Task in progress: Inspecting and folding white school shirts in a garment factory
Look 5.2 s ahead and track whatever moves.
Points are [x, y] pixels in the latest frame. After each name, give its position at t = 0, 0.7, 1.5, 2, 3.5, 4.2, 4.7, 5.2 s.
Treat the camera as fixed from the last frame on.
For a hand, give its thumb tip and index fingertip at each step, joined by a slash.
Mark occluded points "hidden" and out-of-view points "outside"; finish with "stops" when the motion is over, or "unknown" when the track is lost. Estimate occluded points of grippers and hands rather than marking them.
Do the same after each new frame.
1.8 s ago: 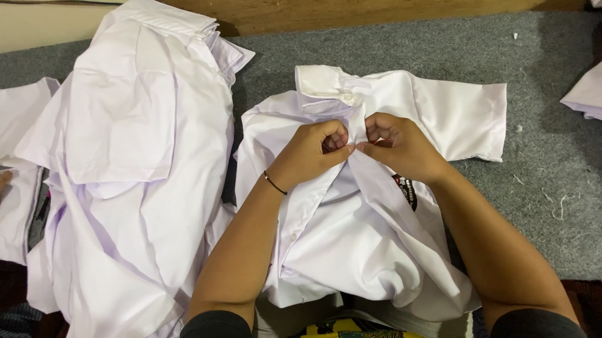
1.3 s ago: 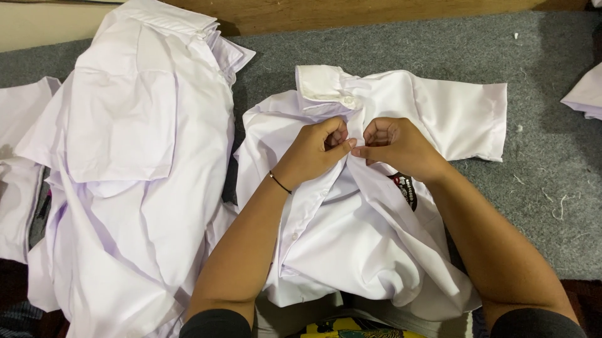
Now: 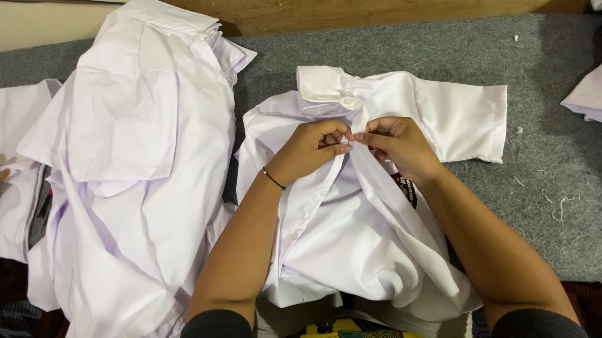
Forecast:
left hand: [348, 147]/[347, 140] [347, 148]/[350, 131] [346, 148]/[345, 131] [350, 151]/[346, 137] [341, 147]/[340, 145] [337, 146]/[340, 151] [342, 156]/[341, 148] [323, 201]/[317, 190]
right hand: [357, 139]/[362, 138] [359, 141]/[356, 136] [358, 144]/[353, 140] [355, 156]/[354, 144] [356, 150]/[355, 146] [356, 145]/[356, 144] [356, 148]/[361, 142] [382, 194]/[386, 190]

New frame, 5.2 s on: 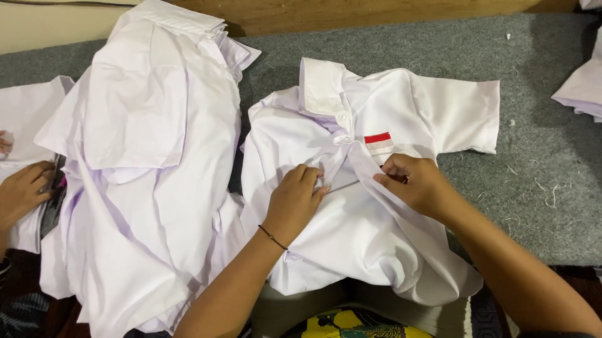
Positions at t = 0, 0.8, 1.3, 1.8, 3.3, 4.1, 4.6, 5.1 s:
left hand: [325, 189]/[319, 179] [322, 191]/[315, 185] [315, 191]/[310, 192] [328, 190]/[323, 182] [343, 194]/[336, 184] [341, 194]/[326, 182] stops
right hand: [381, 181]/[385, 178] [364, 204]/[364, 199] [363, 200]/[362, 199] [356, 187]/[355, 185] [343, 188]/[344, 185] [345, 191]/[346, 189] [344, 192]/[342, 191] [340, 194]/[342, 189]

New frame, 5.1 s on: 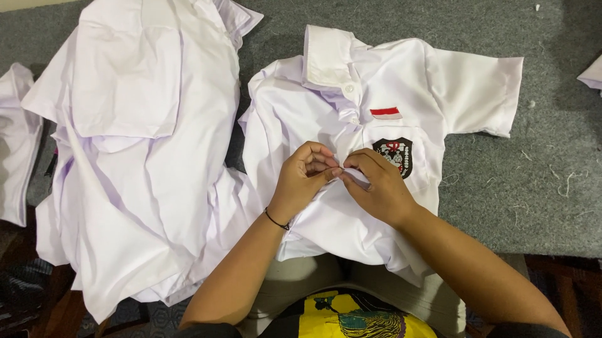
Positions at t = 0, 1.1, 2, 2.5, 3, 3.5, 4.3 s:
left hand: [342, 172]/[330, 156] [342, 169]/[337, 165] [336, 173]/[343, 159] [342, 174]/[344, 156] [339, 175]/[340, 152] [339, 173]/[334, 154] [335, 168]/[352, 153]

